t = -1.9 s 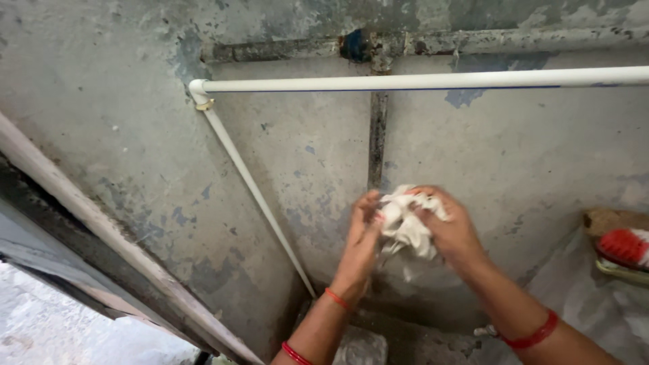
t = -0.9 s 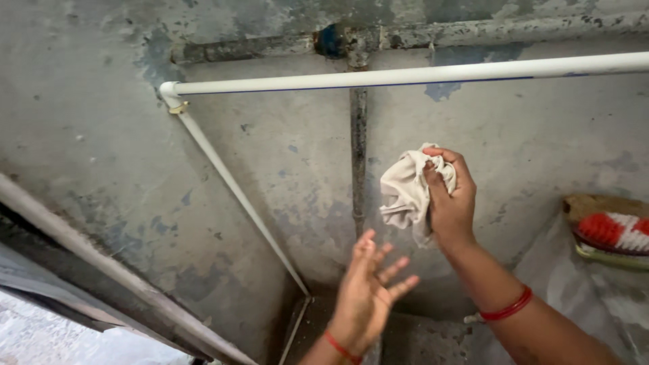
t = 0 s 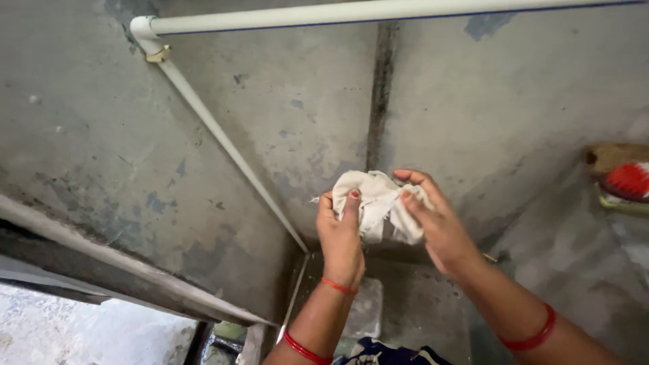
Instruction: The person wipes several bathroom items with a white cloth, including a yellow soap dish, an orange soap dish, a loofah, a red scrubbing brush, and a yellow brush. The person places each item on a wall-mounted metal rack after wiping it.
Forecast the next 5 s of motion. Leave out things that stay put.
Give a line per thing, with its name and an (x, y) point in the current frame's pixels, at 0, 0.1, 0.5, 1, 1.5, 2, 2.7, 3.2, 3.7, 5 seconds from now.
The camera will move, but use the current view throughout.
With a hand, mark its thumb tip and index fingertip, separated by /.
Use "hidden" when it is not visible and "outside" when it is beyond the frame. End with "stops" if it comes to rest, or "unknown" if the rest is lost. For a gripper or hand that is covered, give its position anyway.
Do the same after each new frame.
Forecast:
white cloth: (378, 206) (336, 194) (234, 152) (475, 190) outside outside outside outside stops
tan loofah: (617, 156) (617, 156) (617, 156) (617, 156) (617, 156) (617, 156) (617, 156) (617, 156) (595, 186) (638, 127)
left hand: (353, 191)/(351, 190) (357, 196)/(357, 194) (325, 217)/(322, 197) (399, 220)/(394, 196) (498, 237)/(503, 229) (539, 259)/(543, 239) (534, 275)/(531, 258) (533, 273)/(530, 259) (545, 273)/(543, 263) (605, 185)/(558, 142)
right hand: (404, 197)/(397, 179) (374, 207)/(376, 182) (364, 194)/(379, 177) (431, 205)/(421, 185) (530, 238)/(526, 213) (578, 256)/(582, 224) (608, 276)/(635, 264) (626, 263)/outside (600, 186)/(584, 175) outside

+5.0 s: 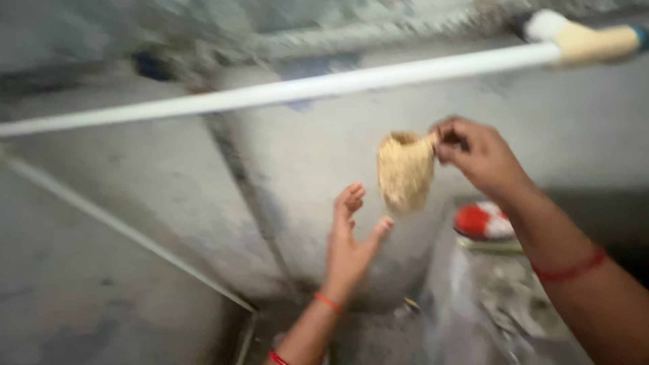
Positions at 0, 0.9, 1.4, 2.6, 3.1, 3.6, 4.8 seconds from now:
tan loofah: (405, 172) (88, 170) (5, 89) outside outside outside outside
left hand: (388, 222)/(355, 187) (48, 163)/(82, 136) outside (11, 36)/outside (44, 42)/outside (49, 47)/outside (73, 136)/outside
right hand: (436, 151)/(430, 145) (162, 237)/(118, 207) (129, 151)/(75, 85) outside outside outside (9, 89)/(22, 47)

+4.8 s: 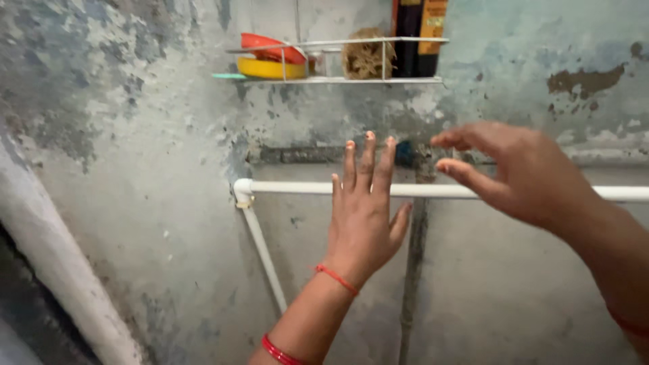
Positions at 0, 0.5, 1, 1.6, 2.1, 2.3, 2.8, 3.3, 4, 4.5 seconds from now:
left hand: (407, 208)/(389, 141) (610, 357)/(585, 276) outside outside outside outside outside outside/(616, 359) outside outside/(548, 357)
right hand: (440, 170)/(442, 141) (611, 303)/(594, 271) outside/(648, 356) outside outside outside outside outside outside outside

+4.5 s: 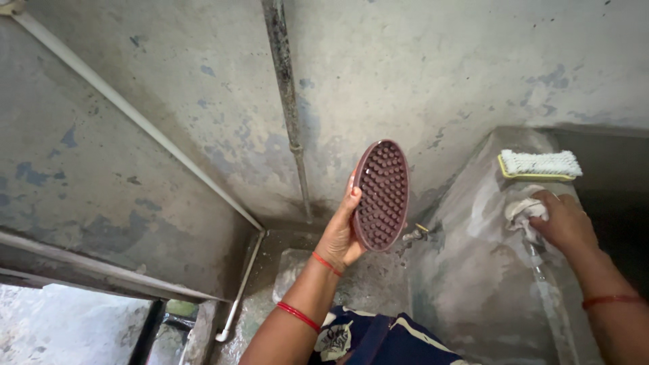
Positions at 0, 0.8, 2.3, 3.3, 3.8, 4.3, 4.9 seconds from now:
white cloth: (529, 214) (369, 166) (332, 162) (358, 165) (310, 187) (319, 242) (342, 234)
red and white oval scrubbing brush: (381, 195) (340, 206) (322, 194) (352, 206) (306, 221) (288, 198) (263, 216)
left hand: (355, 191)/(369, 162) (356, 219)/(340, 153) (311, 183)/(314, 156) (282, 343)/(269, 327) (310, 189)/(298, 165) (284, 183)/(304, 167) (264, 190)/(296, 167)
right hand: (530, 222)/(535, 197) (377, 166)/(364, 141) (343, 187)/(335, 137) (369, 184)/(347, 146) (329, 203)/(319, 165) (331, 266)/(318, 250) (356, 254)/(347, 245)

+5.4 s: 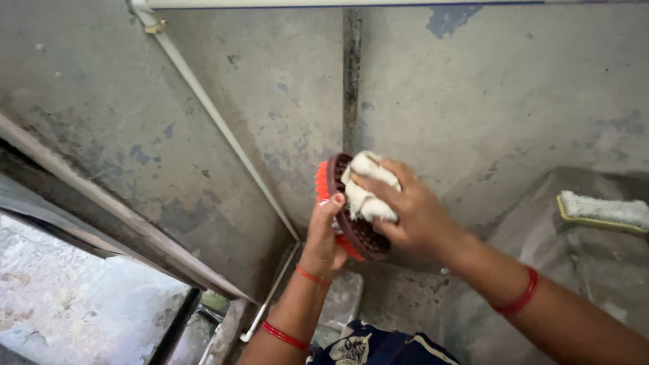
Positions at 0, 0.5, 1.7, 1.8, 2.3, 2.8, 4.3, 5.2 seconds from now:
white cloth: (370, 188) (411, 213) (399, 223) (406, 198) (383, 173) (399, 203) (387, 250) (325, 156)
red and white oval scrubbing brush: (350, 207) (344, 212) (355, 202) (359, 207) (351, 199) (325, 185) (318, 174) (292, 88)
left hand: (338, 198)/(356, 179) (351, 207)/(346, 184) (382, 229)/(345, 176) (361, 234)/(340, 179) (359, 213)/(338, 173) (320, 197)/(309, 172) (281, 181)/(317, 170) (271, 94)/(262, 68)
right hand: (375, 217)/(356, 175) (411, 233)/(401, 206) (392, 208)/(388, 184) (398, 200)/(394, 172) (386, 184)/(396, 148) (401, 209)/(400, 182) (396, 259)/(386, 231) (322, 177)/(306, 123)

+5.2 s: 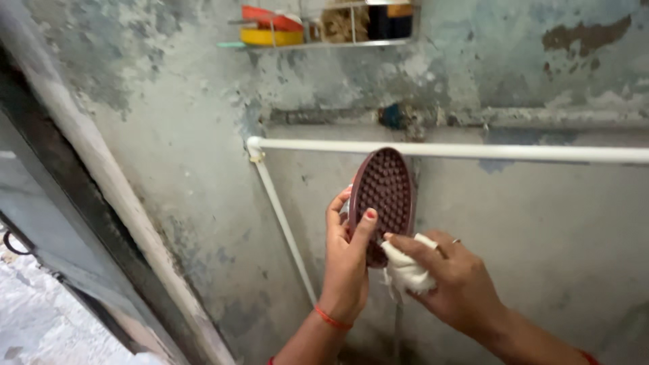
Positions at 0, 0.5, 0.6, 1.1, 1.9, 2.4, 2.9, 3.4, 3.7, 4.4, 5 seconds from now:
white cloth: (410, 264) (361, 165) (360, 155) (357, 151) (331, 99) (310, 81) (319, 87) (323, 74) (328, 64) (345, 69) (387, 163)
red and white oval scrubbing brush: (382, 206) (305, 99) (283, 83) outside outside outside outside (305, 15) stops
left hand: (369, 212)/(355, 189) (294, 126)/(282, 93) (277, 112)/(261, 79) outside outside outside outside outside outside/(297, 1) (280, 3)/outside (364, 169)/(383, 156)
right hand: (404, 281)/(396, 235) (361, 179)/(366, 129) (362, 167)/(367, 119) (360, 164)/(362, 120) (335, 114)/(324, 63) (316, 97)/(294, 41) (320, 100)/(306, 49) (325, 90)/(308, 38) (329, 75)/(317, 28) (349, 77)/(354, 37) (385, 179)/(396, 146)

